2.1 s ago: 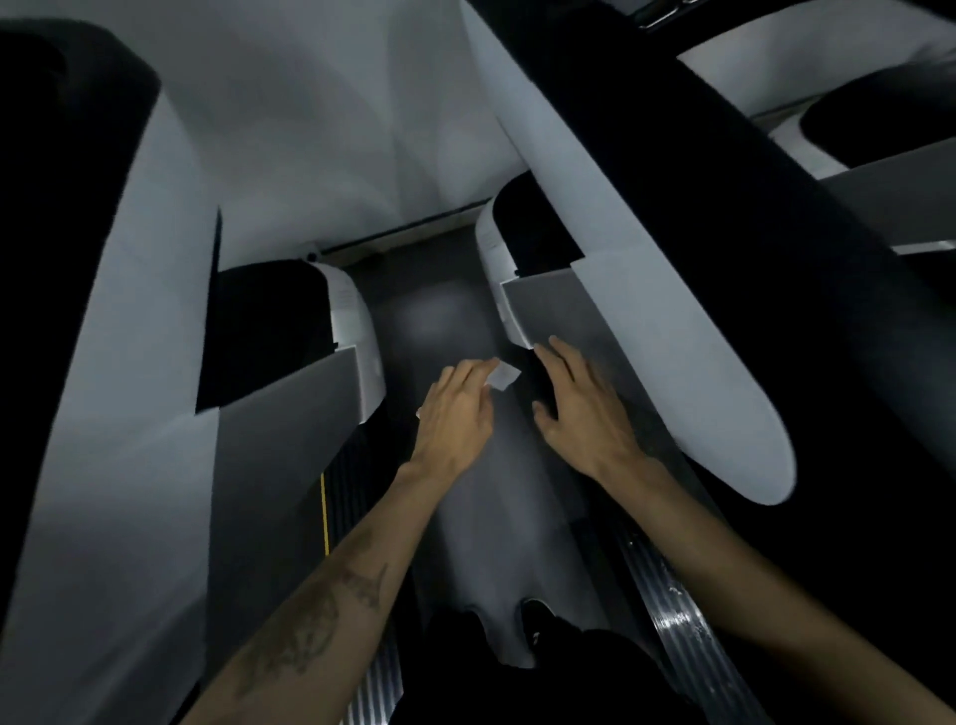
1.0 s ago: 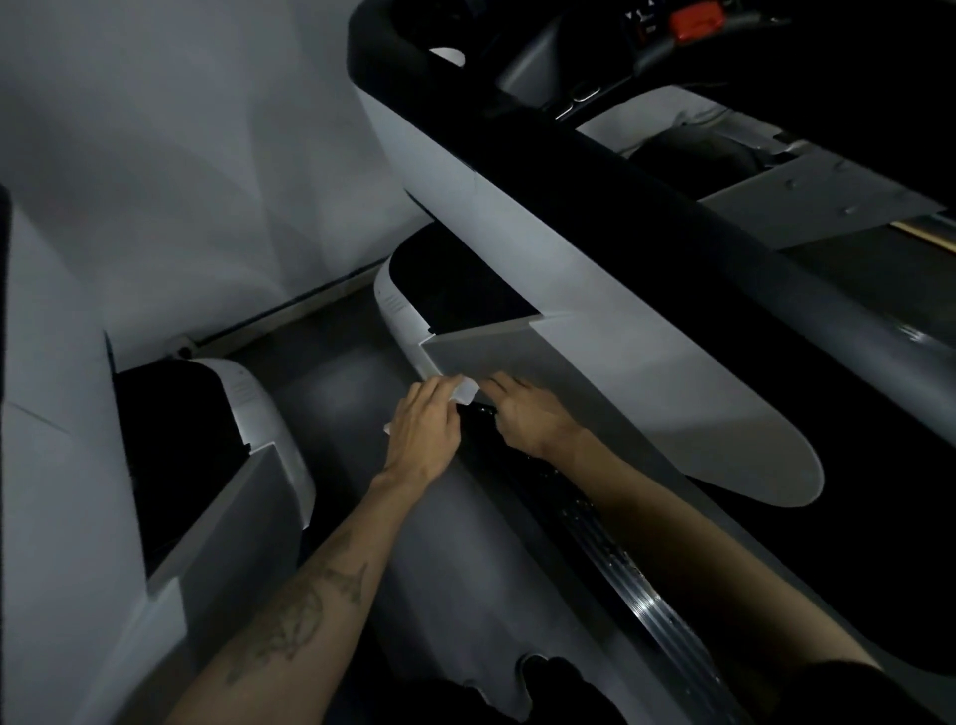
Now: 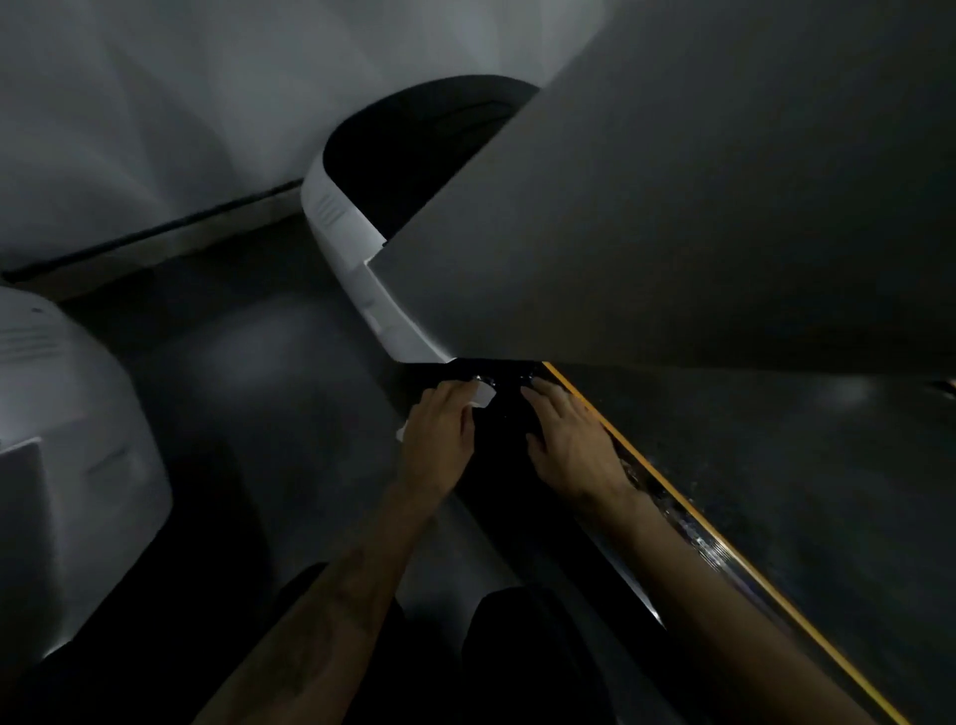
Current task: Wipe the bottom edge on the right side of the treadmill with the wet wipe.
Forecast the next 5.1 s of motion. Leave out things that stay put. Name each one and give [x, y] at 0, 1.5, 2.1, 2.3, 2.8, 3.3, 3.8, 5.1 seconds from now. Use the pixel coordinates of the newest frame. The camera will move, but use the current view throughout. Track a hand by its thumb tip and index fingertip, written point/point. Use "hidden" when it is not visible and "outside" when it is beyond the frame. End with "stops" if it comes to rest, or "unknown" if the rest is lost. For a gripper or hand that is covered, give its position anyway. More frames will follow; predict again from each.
white wet wipe: [478, 393] [477, 396] [480, 393] [473, 381] [474, 372] [478, 373] [481, 367] [500, 361]
left hand: [465, 412]/[472, 383] [440, 411]/[432, 385] [447, 419]/[442, 374] [448, 428]/[443, 378] [447, 425]/[447, 375] [447, 423]/[446, 373] [449, 425]/[450, 375] [462, 420]/[446, 374]
right hand: [529, 433]/[525, 386] [473, 420]/[491, 392] [461, 423]/[476, 385] [457, 406]/[463, 365] [450, 394]/[465, 358] [453, 390]/[474, 357] [458, 379]/[476, 354] [487, 380]/[493, 355]

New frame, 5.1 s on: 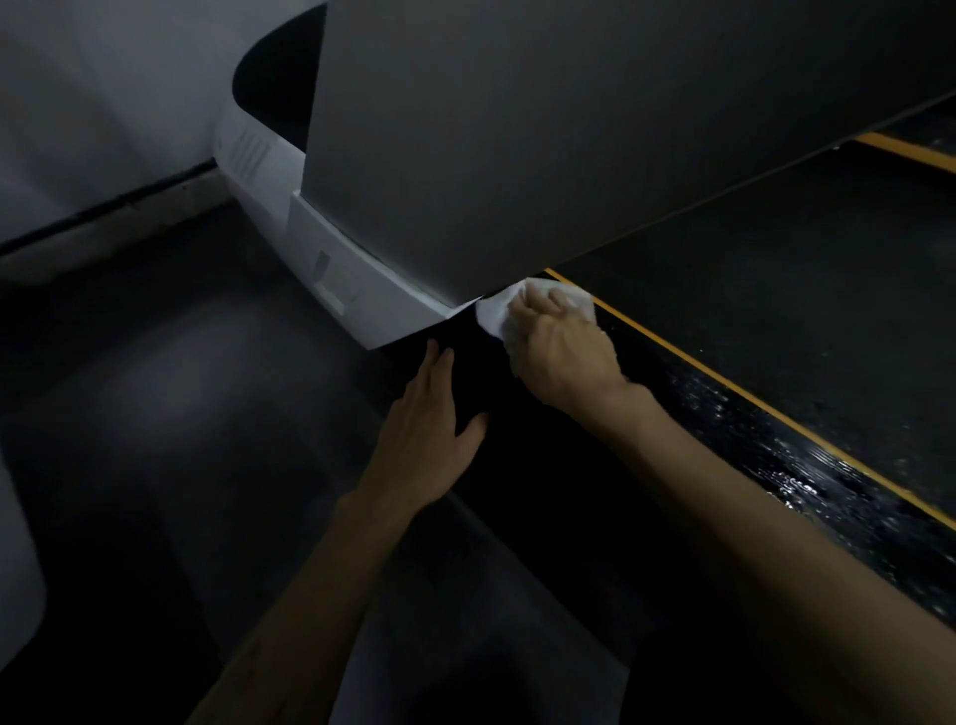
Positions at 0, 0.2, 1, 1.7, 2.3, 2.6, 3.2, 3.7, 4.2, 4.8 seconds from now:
white wet wipe: [530, 308] [511, 310] [537, 310] [523, 294] [537, 315] [542, 312] [549, 340] [529, 347] stops
left hand: [485, 410]/[448, 341] [487, 410]/[446, 340] [489, 415]/[460, 335] [484, 416]/[460, 336] [480, 419]/[461, 337] [485, 417]/[461, 336] [488, 414]/[464, 334] stops
right hand: [515, 341]/[517, 304] [495, 316]/[501, 296] [505, 331]/[530, 292] [506, 302]/[532, 269] [511, 334]/[532, 293] [520, 326]/[545, 284] [518, 363]/[545, 317] [506, 373]/[518, 323] [502, 376]/[511, 324] [505, 385]/[516, 322]

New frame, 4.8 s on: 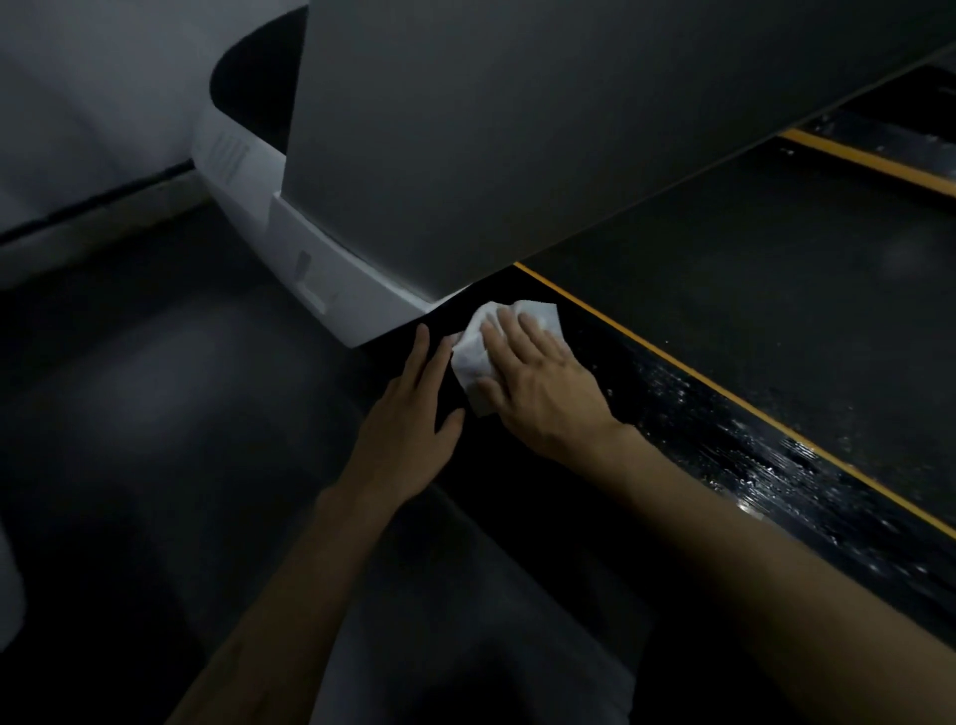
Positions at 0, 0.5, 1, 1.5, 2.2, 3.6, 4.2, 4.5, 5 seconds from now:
white wet wipe: [502, 344] [510, 359] [531, 369] [530, 367] [555, 374] [558, 359] [554, 337] [560, 345] [560, 328]
left hand: [463, 408]/[448, 331] [466, 411]/[446, 335] [470, 408]/[446, 333] [484, 400]/[476, 331] [495, 391]/[476, 331] [491, 372]/[482, 333] [492, 375]/[483, 334] [491, 378]/[480, 335] [490, 385]/[481, 339]
right hand: [483, 375]/[492, 317] [486, 411]/[508, 333] [501, 416]/[528, 350] [507, 413]/[519, 352] [558, 398]/[557, 348] [525, 394]/[534, 344] [526, 364]/[535, 318] [521, 373]/[547, 326] [532, 356]/[548, 310]

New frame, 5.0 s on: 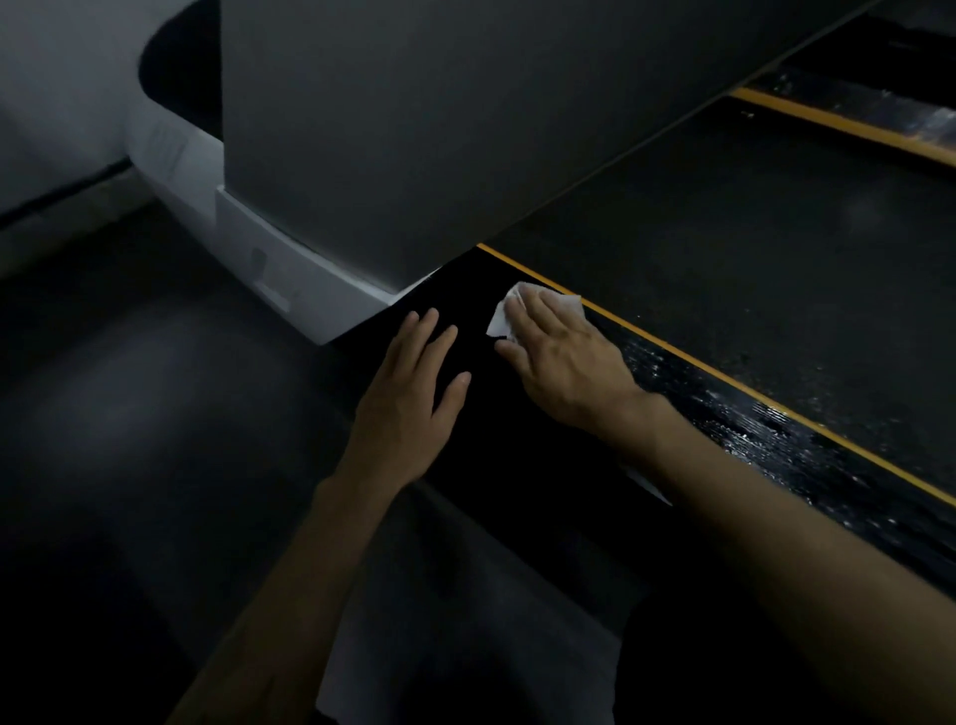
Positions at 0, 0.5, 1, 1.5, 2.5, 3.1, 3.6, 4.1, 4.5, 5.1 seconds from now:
white wet wipe: [530, 311] [535, 303] [544, 314] [550, 334] [563, 320] [554, 319] [557, 327] [581, 339] [573, 347] [551, 357]
left hand: [463, 375]/[451, 328] [460, 376]/[449, 328] [462, 374]/[451, 329] [462, 371]/[453, 330] [488, 345]/[489, 311] [493, 313]/[508, 293] [494, 315]/[511, 293] [500, 320]/[512, 293] stops
right hand: [504, 341]/[517, 293] [505, 327]/[525, 282] [501, 343]/[537, 294] [497, 370]/[533, 314] [519, 351]/[552, 299] [517, 347]/[542, 296] [517, 358]/[545, 304] [533, 359]/[571, 312] [517, 372]/[560, 322] [494, 391]/[532, 338]

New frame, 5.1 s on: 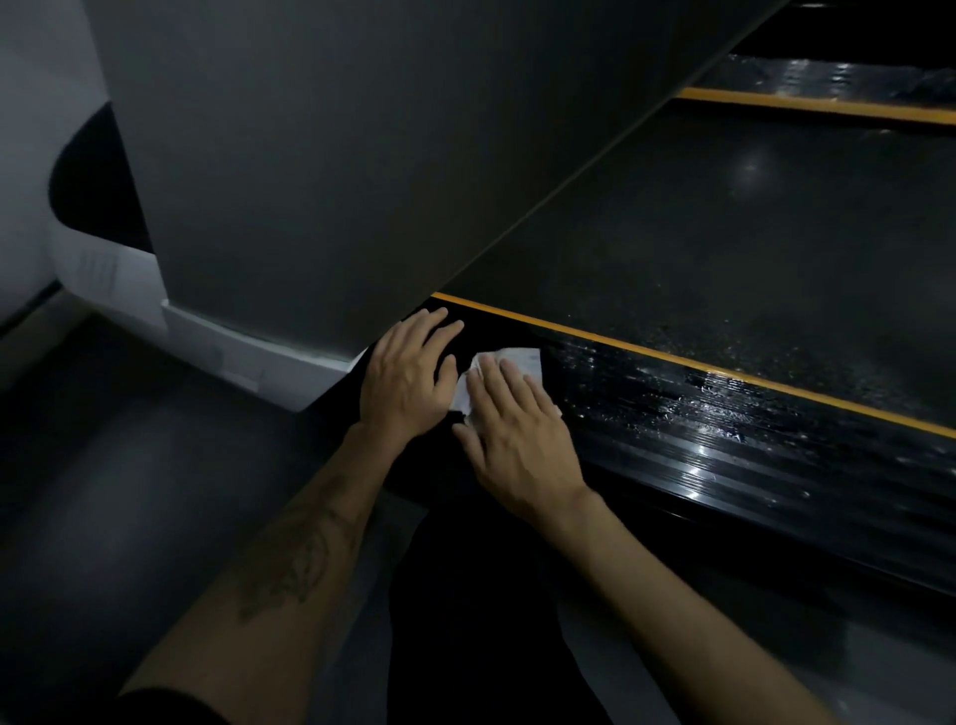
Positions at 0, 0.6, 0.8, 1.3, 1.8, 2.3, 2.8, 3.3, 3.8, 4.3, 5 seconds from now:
white wet wipe: [499, 378] [508, 388] [493, 389] [500, 393] [504, 415] [500, 407] [533, 410] [548, 409] [533, 381] [546, 361] [536, 349]
left hand: [448, 359]/[453, 326] [448, 355]/[455, 328] [450, 356]/[454, 328] [448, 356]/[454, 326] [446, 355]/[455, 327] [451, 356]/[462, 327] [465, 354]/[461, 332] [478, 351]/[475, 328] stops
right hand: [458, 422]/[480, 365] [467, 433]/[495, 372] [455, 434]/[468, 376] [459, 433]/[486, 371] [454, 473]/[491, 400] [473, 453]/[484, 384] [494, 450]/[523, 382] [494, 449]/[535, 389] [493, 412]/[519, 356] [512, 382]/[538, 334] [510, 367]/[522, 322]

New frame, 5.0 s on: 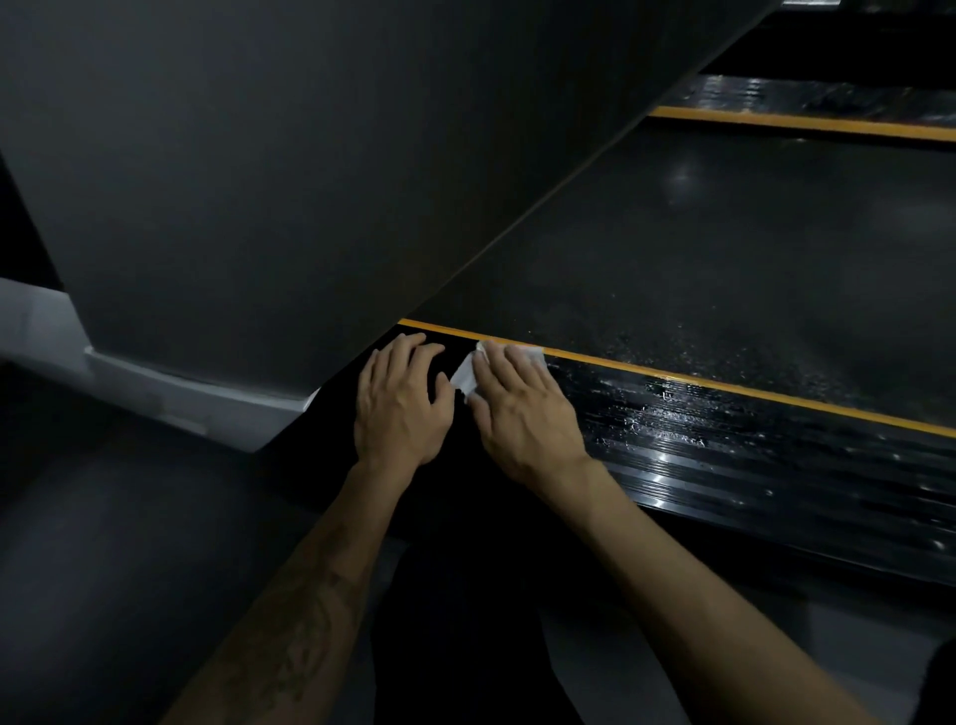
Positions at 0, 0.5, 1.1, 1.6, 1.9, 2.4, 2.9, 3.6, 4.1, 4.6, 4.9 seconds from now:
white wet wipe: [499, 369] [510, 367] [511, 374] [543, 376] [534, 377] [544, 399] [527, 405] [534, 422] [528, 427] [532, 451] [529, 448]
left hand: [437, 376]/[433, 351] [440, 374]/[435, 351] [448, 379]/[447, 352] [456, 375]/[453, 348] [464, 384]/[467, 353] stops
right hand: [474, 390]/[483, 342] [489, 390]/[502, 343] [489, 395]/[502, 346] [516, 400]/[536, 353] [511, 399]/[526, 349] [514, 427]/[535, 379] [497, 434]/[511, 380] [502, 451]/[520, 399] [509, 458]/[518, 405] [534, 486]/[529, 440] [532, 484]/[525, 433]

